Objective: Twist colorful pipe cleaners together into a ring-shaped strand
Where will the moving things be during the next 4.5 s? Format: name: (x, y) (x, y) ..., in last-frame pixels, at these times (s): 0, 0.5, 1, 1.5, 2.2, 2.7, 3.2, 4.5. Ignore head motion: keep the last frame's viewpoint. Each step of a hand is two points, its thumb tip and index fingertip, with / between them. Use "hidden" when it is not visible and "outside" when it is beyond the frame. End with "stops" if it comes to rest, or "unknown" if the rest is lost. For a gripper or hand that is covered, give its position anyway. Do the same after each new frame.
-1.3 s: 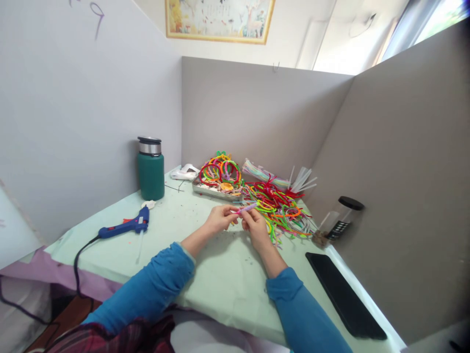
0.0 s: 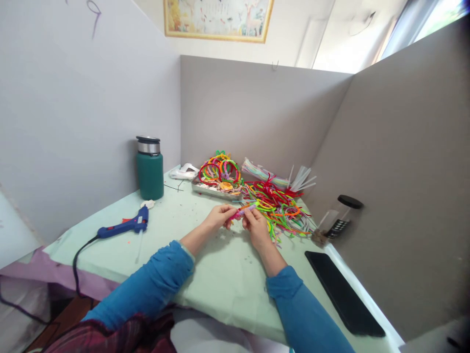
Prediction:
rainbow pipe cleaner headband: (242, 210) (241, 208) (241, 208) (241, 207) (236, 196) stops
left hand: (239, 210)/(240, 214) (240, 211)/(236, 219) (242, 212)/(237, 222) (242, 213)/(237, 222) (237, 219)/(235, 223) (233, 209)/(235, 208) (220, 198)/(220, 199) (223, 195)/(226, 197)

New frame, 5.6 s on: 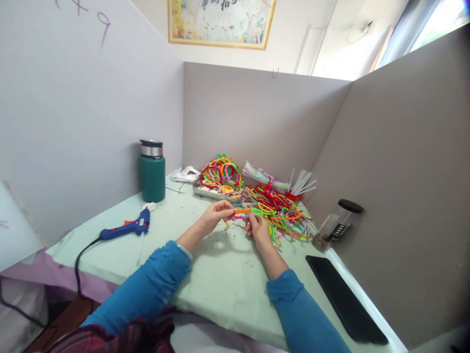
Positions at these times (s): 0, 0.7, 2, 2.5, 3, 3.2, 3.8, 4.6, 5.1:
rainbow pipe cleaner headband: (242, 211) (243, 213) (235, 212) (233, 212) (231, 206) (232, 205) (241, 196) (239, 191) (239, 190)
right hand: (250, 213)/(247, 219) (251, 212)/(248, 216) (242, 218)/(237, 213) (242, 217)/(237, 216) (242, 216)/(237, 223) (245, 215)/(242, 223) (259, 209)/(252, 214) (241, 217)/(240, 217) (243, 214)/(239, 220)

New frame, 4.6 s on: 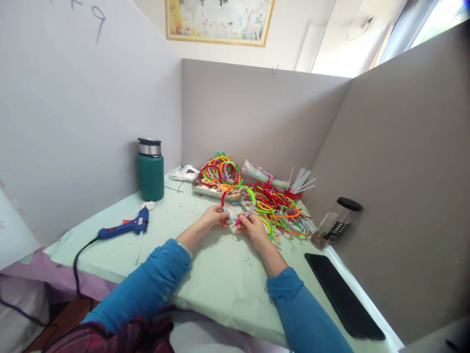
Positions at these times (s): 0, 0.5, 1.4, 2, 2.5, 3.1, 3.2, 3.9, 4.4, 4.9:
rainbow pipe cleaner headband: (239, 189) (239, 188) (241, 208) (240, 207) (240, 202) (241, 202) (241, 203) (241, 204) (237, 200) (233, 197)
left hand: (233, 214)/(229, 213) (231, 209)/(228, 210) (239, 220)/(238, 222) (239, 220)/(235, 227) (238, 221)/(237, 221) (238, 221)/(236, 219) (237, 222)/(236, 220) (235, 224)/(235, 222) (237, 222)/(235, 224) (234, 223)/(233, 229)

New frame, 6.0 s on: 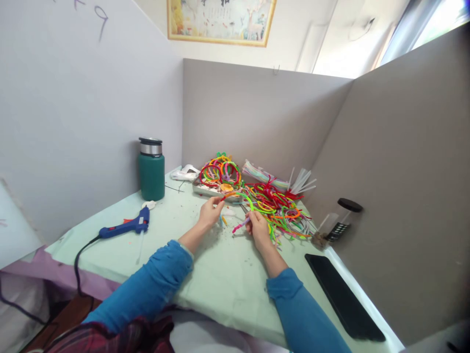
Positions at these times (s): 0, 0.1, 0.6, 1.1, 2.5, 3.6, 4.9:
rainbow pipe cleaner headband: (236, 195) (237, 195) (229, 184) (222, 177) (234, 196) (235, 204) (234, 205)
left hand: (223, 202)/(221, 199) (222, 202)/(219, 200) (217, 201)/(218, 202) (210, 196)/(211, 197) (225, 199)/(226, 197) (229, 205)/(228, 207) (226, 207)/(228, 208)
right hand: (250, 211)/(247, 217) (250, 211)/(247, 217) (252, 210)/(246, 213) (227, 221)/(228, 222) (251, 211)/(250, 221) (250, 210)/(246, 211) (249, 211)/(245, 216)

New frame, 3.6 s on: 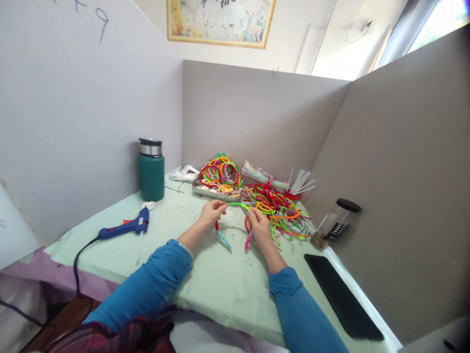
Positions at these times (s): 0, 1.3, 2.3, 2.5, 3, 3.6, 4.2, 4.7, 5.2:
rainbow pipe cleaner headband: (235, 205) (234, 206) (234, 208) (234, 209) (235, 215) (232, 201) (233, 199) (236, 192) (237, 190)
left hand: (229, 205)/(227, 207) (225, 208)/(228, 209) (230, 209)/(226, 215) (232, 210)/(229, 216) (235, 214)/(233, 220) (224, 199)/(225, 199) (226, 199)/(228, 198) (226, 200)/(227, 198) (234, 212)/(232, 217)
right hand: (250, 210)/(246, 211) (248, 211)/(244, 217) (247, 212)/(244, 215) (246, 214)/(242, 212) (242, 218)/(236, 213) (244, 214)/(240, 215) (246, 212)/(244, 213) (249, 210)/(247, 212) (250, 209)/(246, 211)

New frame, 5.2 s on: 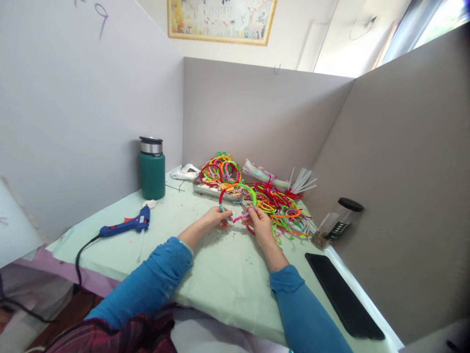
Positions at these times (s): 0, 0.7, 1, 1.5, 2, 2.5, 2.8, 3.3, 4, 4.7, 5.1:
rainbow pipe cleaner headband: (238, 188) (236, 189) (236, 189) (236, 188) (239, 187) (235, 196) (235, 198) (237, 204) (238, 209) stops
left hand: (235, 211)/(233, 216) (235, 215)/(235, 219) (236, 220)/(234, 220) (238, 218)/(237, 217) (234, 210)/(232, 210) (224, 195)/(226, 192) (226, 198)/(228, 195) (230, 203)/(231, 202) (234, 209)/(234, 210) (232, 215)/(233, 213) (233, 214)/(233, 213)

